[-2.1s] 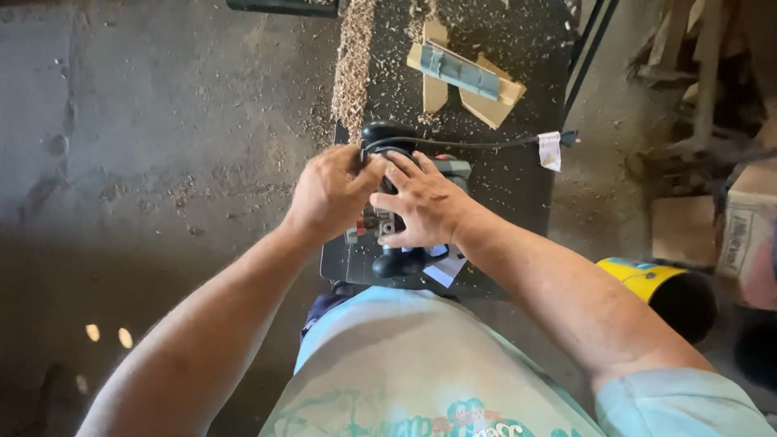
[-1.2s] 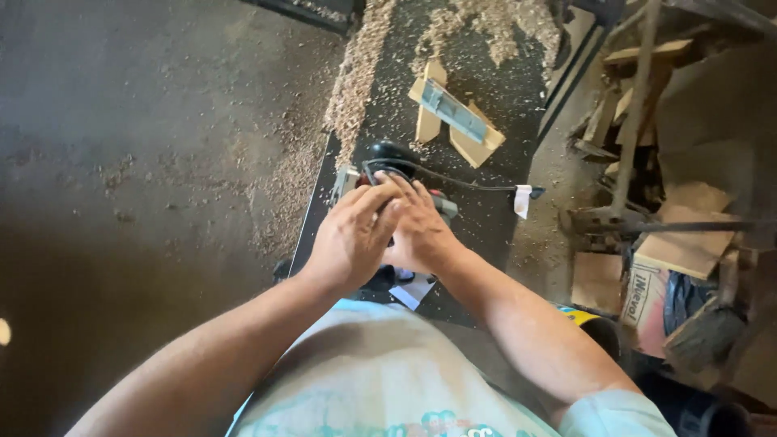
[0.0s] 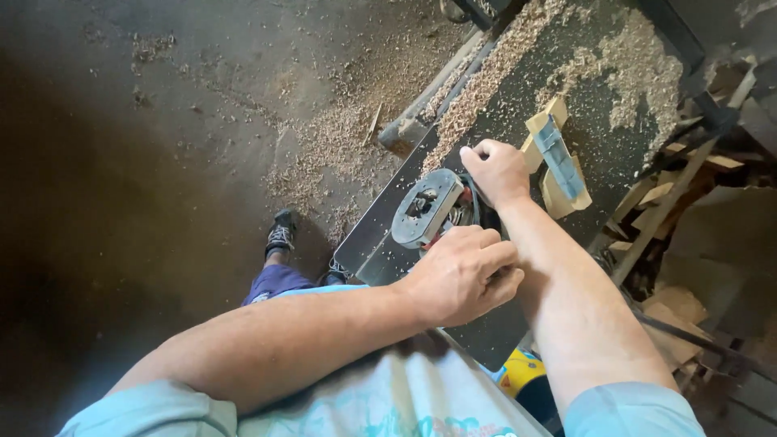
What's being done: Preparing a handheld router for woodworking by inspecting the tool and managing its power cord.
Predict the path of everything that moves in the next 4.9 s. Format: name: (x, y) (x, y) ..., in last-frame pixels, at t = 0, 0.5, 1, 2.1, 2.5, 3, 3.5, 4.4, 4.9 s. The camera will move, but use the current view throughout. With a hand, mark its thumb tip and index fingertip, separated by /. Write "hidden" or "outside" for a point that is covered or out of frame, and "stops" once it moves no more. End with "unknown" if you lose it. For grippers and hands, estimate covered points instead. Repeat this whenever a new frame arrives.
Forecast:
gray and black plunge router: (455, 218) (456, 226) (455, 218) (455, 225) (457, 229) (459, 242) (458, 237) (454, 242) (466, 238)
open-end metal wrench: hidden (486, 290) (489, 299) (483, 296) (496, 300) (492, 291) (496, 268) (523, 274) (493, 331)
left hand: (516, 270)/(506, 274) (499, 285)/(495, 288) (505, 299)/(503, 301) (503, 292)/(499, 296) (510, 297)/(515, 300) (502, 299)/(510, 288) (509, 277)/(506, 271) (545, 288)/(510, 308) (523, 333)/(529, 336)
right hand: (459, 153)/(466, 160) (460, 152)/(465, 159) (466, 157)/(471, 164) (468, 153)/(469, 160) (478, 158)/(477, 163) (539, 220)/(540, 204) (503, 263)/(518, 240) (507, 264)/(528, 248) (498, 355)/(487, 348)

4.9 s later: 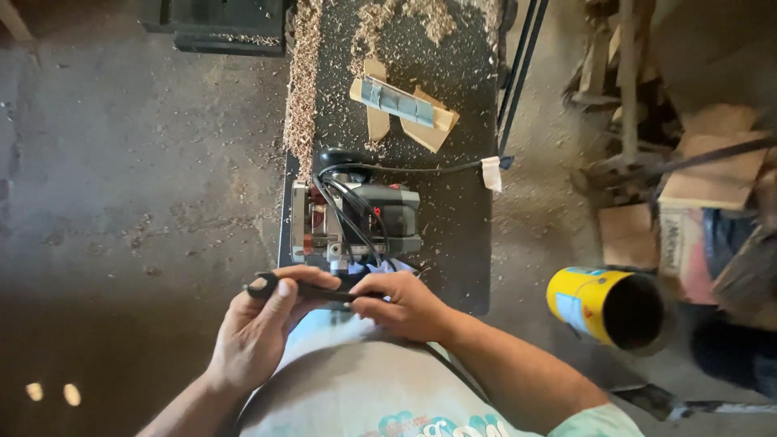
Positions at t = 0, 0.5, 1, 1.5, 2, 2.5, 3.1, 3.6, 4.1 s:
open-end metal wrench: (306, 291) (411, 162) (397, 157) hidden hidden hidden hidden hidden hidden
black power cord with tagged plug: (443, 170) (443, 170) (443, 170) (411, 178) (416, 188) (431, 195) (444, 201) stops
left hand: (286, 282)/(322, 278) (282, 295)/(300, 279) (254, 321)/(270, 309) (265, 296)/(278, 286) (285, 277)/(299, 269) (280, 272)/(283, 258) (282, 265)/(282, 253) (267, 284)/(273, 274) (204, 318)/(212, 315)
right hand: (354, 306)/(350, 305) (446, 179)/(445, 190) (421, 163)/(426, 162) (453, 191)/(450, 166) (441, 205)/(455, 196) (460, 215)/(474, 201) (416, 261)/(416, 257) (433, 266)/(429, 256) (320, 238)/(313, 234)

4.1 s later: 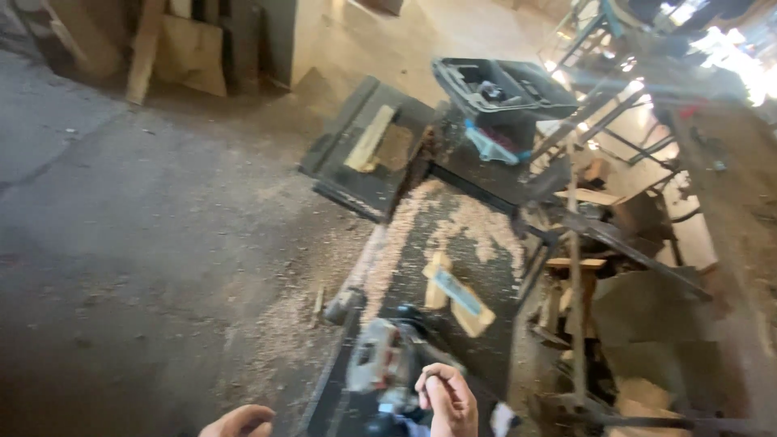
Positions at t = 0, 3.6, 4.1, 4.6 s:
black SKIL tool case with red latches: (503, 92) (503, 92) (503, 92) (521, 82)
right hand: (429, 380)/(423, 375) (477, 20)/(479, 19) (511, 74)/(513, 73) (494, 43)/(499, 47)

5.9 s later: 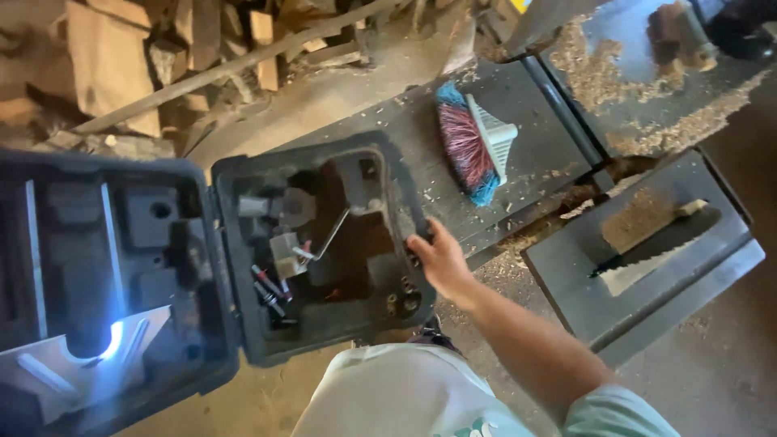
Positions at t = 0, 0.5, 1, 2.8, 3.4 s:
black SKIL tool case with red latches: (231, 261) (284, 247) (334, 214) (388, 175) (380, 179)
right hand: (410, 245)/(413, 229) (455, 205)/(450, 201) (470, 197)/(456, 201) (504, 215)/(489, 211) (489, 211)/(479, 219)

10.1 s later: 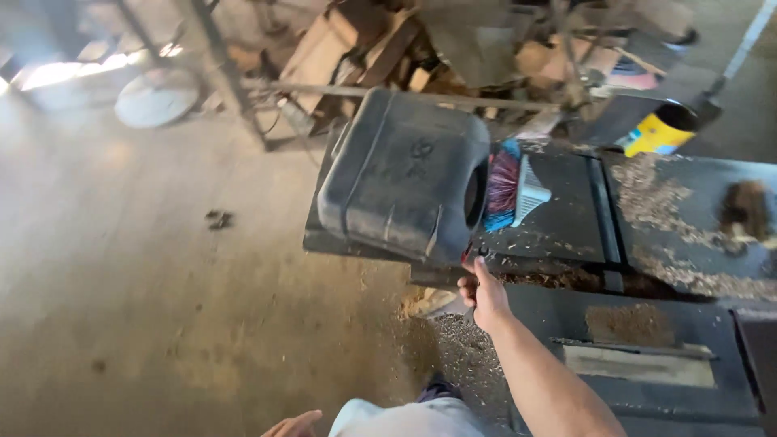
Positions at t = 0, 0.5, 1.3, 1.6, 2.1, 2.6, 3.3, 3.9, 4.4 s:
open-end metal wrench: (476, 274) (489, 252) (436, 100) (424, 98) (414, 160) hidden hidden hidden hidden
black SKIL tool case with red latches: (404, 174) (400, 177) (388, 115) (362, 138) (360, 146) (390, 132) (415, 165) (411, 173) (407, 179)
left hand: outside/(322, 414) (320, 333)/(331, 312) (355, 179)/(316, 134) (335, 175)/(266, 109) (315, 181)/(258, 116) (343, 182)/(304, 117) (401, 196)/(409, 172) (420, 193)/(432, 164) (421, 187)/(430, 158)
right hand: (479, 259)/(461, 266) (484, 244)/(476, 260) (403, 105)/(403, 127) (403, 97)/(388, 109) (405, 161)/(417, 159) (420, 136)/(413, 127) (497, 225)/(501, 222) (487, 197)/(486, 195) (483, 158)/(501, 136)

